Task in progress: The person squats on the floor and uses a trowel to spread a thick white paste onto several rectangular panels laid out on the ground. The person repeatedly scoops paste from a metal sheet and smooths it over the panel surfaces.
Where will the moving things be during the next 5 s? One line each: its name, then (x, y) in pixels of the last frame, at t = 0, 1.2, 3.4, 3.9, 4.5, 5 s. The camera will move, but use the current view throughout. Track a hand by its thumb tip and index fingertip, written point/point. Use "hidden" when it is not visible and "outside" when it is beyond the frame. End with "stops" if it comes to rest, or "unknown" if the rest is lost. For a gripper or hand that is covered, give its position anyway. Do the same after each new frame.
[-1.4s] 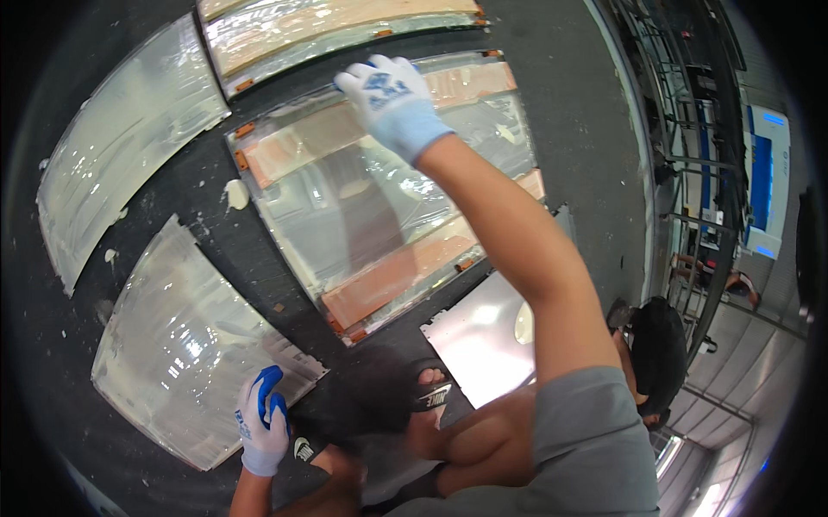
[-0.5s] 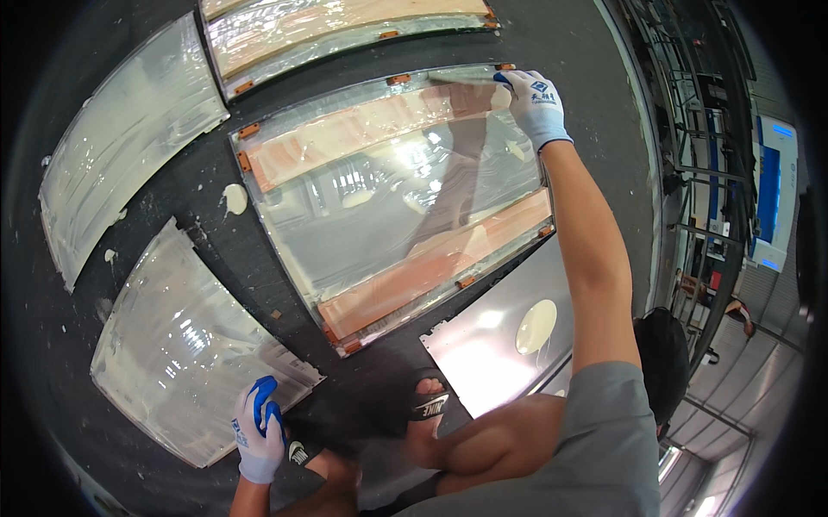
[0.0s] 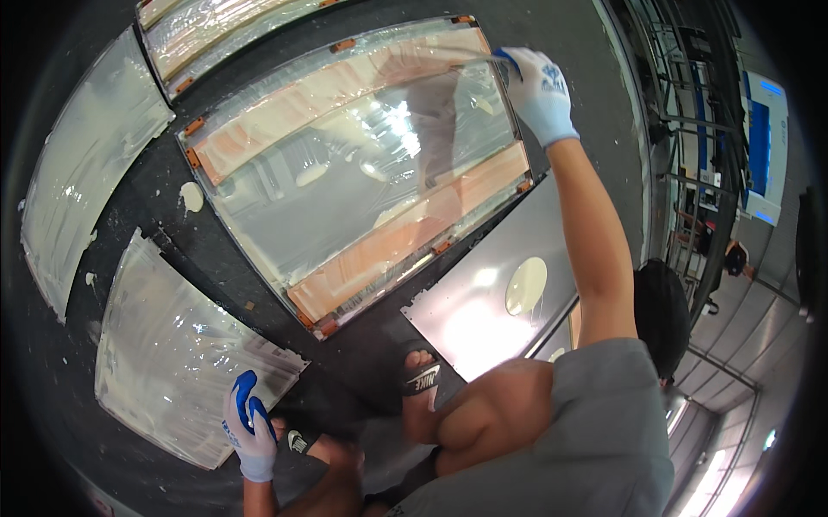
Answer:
flat rectangular metal trowel: (471, 57) (470, 150) (498, 338) (524, 345) (611, 384) outside
left hand: (255, 405)/(243, 381) (245, 409)/(235, 385) outside outside outside unknown
right hand: (510, 63)/(500, 52) (484, 124)/(492, 128) (493, 364)/(492, 356) (530, 360)/(519, 356) (602, 406)/(597, 392) outside

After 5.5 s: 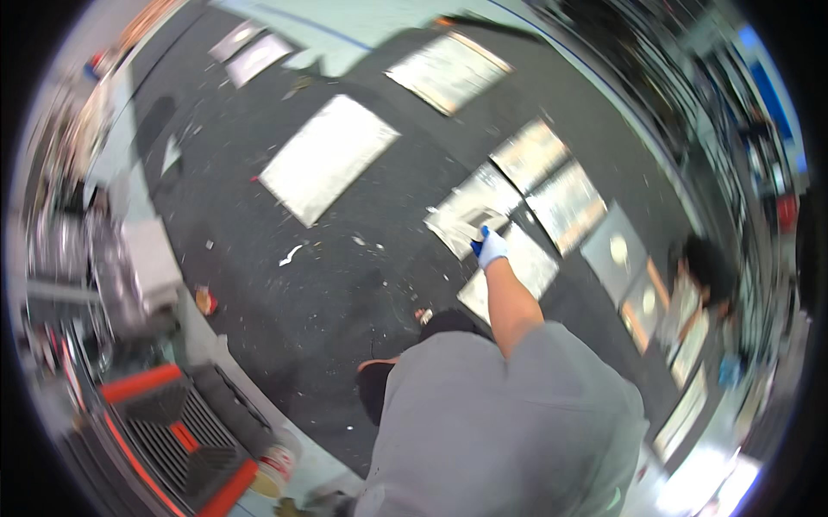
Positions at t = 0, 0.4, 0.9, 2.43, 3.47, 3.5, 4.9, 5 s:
flat rectangular metal trowel: (483, 222) (411, 159) (323, 143) (245, 62) (251, 66) (248, 69) (255, 92) (260, 88)
left hand: (357, 440)/(363, 441) (277, 399)/(283, 404) (136, 288)/(142, 291) (179, 59)/(182, 61) (242, 37)/(246, 39) (241, 38)/(245, 40) (243, 45)/(248, 47) (238, 47)/(243, 48)
right hand: (486, 224)/(484, 226) (417, 166)/(413, 165) (323, 145)/(326, 145) (242, 63)/(244, 66) (249, 68)/(252, 67) (248, 70)/(250, 69) (253, 90)/(259, 91) (259, 86)/(265, 86)

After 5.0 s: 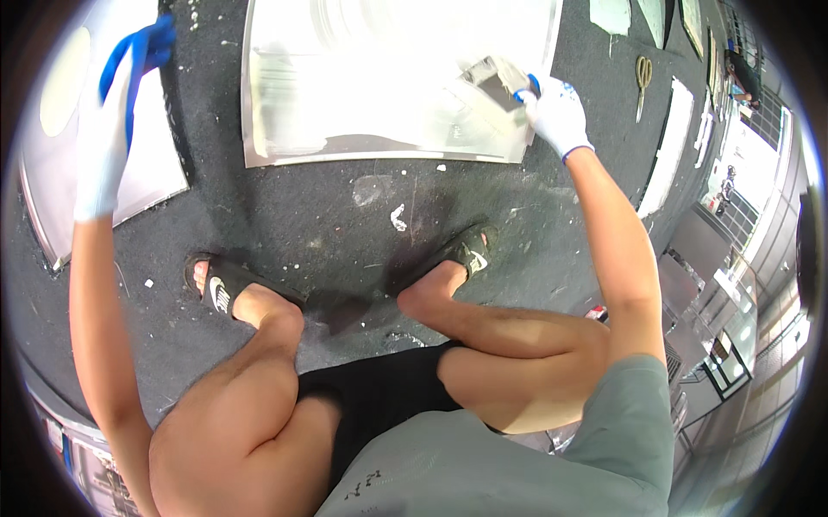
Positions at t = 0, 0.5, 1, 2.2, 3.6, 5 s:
flat rectangular metal trowel: (499, 87) outside outside (540, 71) outside (426, 74)
left hand: (131, 55)/(152, 33) (177, 252)/(180, 231) (163, 231)/(171, 208) (269, 236)/(282, 219) (252, 228)/(258, 214) (179, 186)/(192, 166)
right hand: (517, 90)/(526, 77) outside outside (540, 63)/(545, 77) outside (428, 92)/(434, 110)

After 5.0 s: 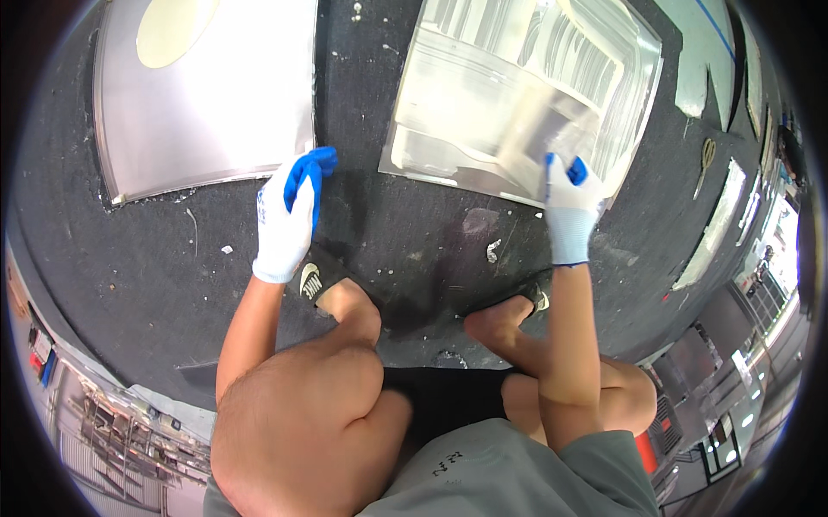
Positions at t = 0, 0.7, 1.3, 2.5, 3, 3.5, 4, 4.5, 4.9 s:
flat rectangular metal trowel: (549, 133) (553, 146) (543, 194) (630, 195) (568, 155) (642, 138) (656, 79) (653, 50) (596, 32)
left hand: (312, 169)/(325, 153) (285, 122)/(303, 107) (299, 200)/(308, 184) (377, 208)/(389, 198) (375, 217)/(386, 215) (370, 218)/(383, 211) (363, 212)/(378, 209) (389, 242)/(383, 242) (392, 237)/(376, 245)
right hand: (549, 150)/(547, 165) (568, 164)/(573, 151) (579, 177)/(579, 159) (631, 211)/(633, 209) (555, 175)/(561, 177) (632, 148)/(632, 152) (646, 93)/(644, 99) (647, 66)/(647, 72) (611, 54)/(610, 58)

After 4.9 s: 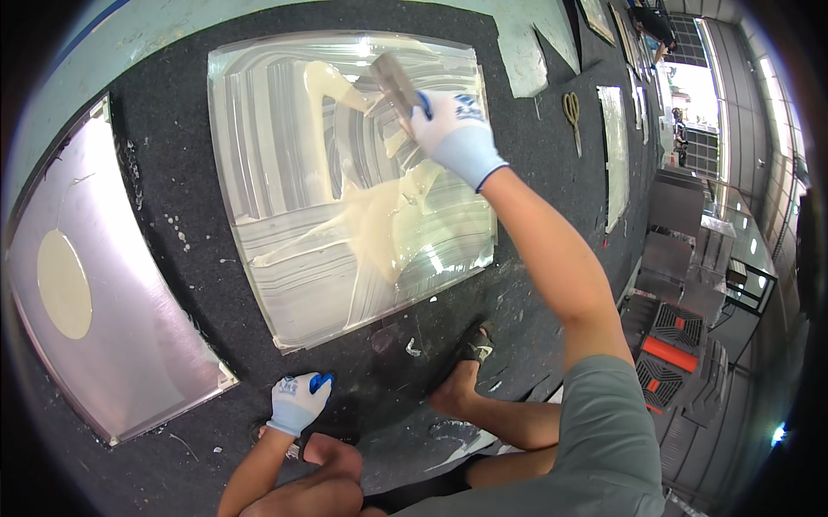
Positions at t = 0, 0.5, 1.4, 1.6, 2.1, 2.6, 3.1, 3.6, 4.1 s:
flat rectangular metal trowel: (399, 90) (389, 94) (440, 125) (433, 65) (417, 67) (317, 115) (256, 71) (248, 80) (261, 76)
left hand: (329, 380)/(321, 390) (329, 374)/(322, 391) (321, 368)/(317, 389) (321, 367)/(318, 389) (328, 363)/(322, 388) (336, 361)/(322, 376) stops
right hand: (421, 106)/(425, 107) (419, 112)/(421, 108) (482, 130)/(472, 120) (456, 89)/(450, 83) (445, 93)/(438, 78) (354, 137)/(342, 121) (295, 84)/(288, 72) (285, 89)/(288, 81) (283, 71)/(289, 75)

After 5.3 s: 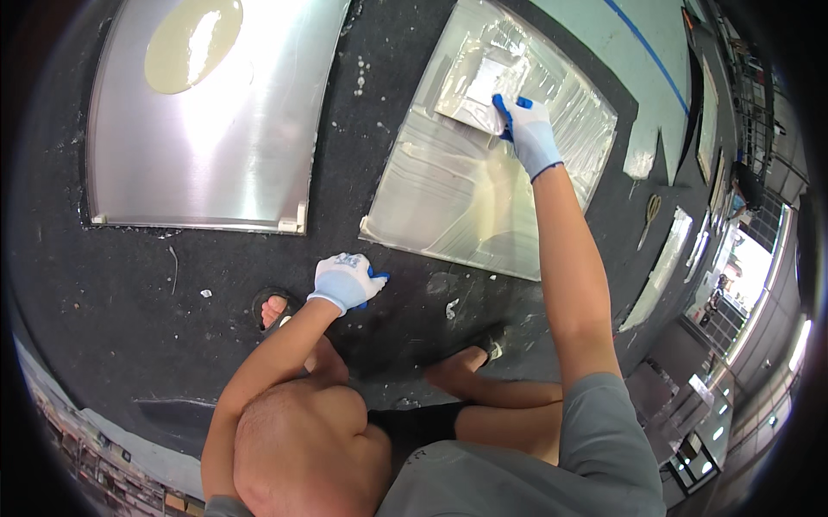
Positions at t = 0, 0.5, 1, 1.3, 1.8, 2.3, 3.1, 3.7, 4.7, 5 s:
flat rectangular metal trowel: (480, 90) (455, 194) (429, 191) (541, 226) (516, 250) (532, 156) (566, 258) (519, 201) (607, 150) (585, 112)
left hand: (384, 279)/(362, 278) (381, 281)/(363, 282) (386, 292)/(372, 290) (366, 285)/(354, 280) (353, 321)/(355, 302) (415, 301)/(389, 313) stops
right hand: (501, 94)/(502, 102) (472, 204)/(475, 210) (437, 216)/(439, 228) (551, 234)/(555, 233) (537, 254)/(537, 238) (563, 165)/(558, 154) (565, 273)/(566, 266) (520, 231)/(520, 229) (592, 164)/(591, 169) (582, 133)/(582, 136)

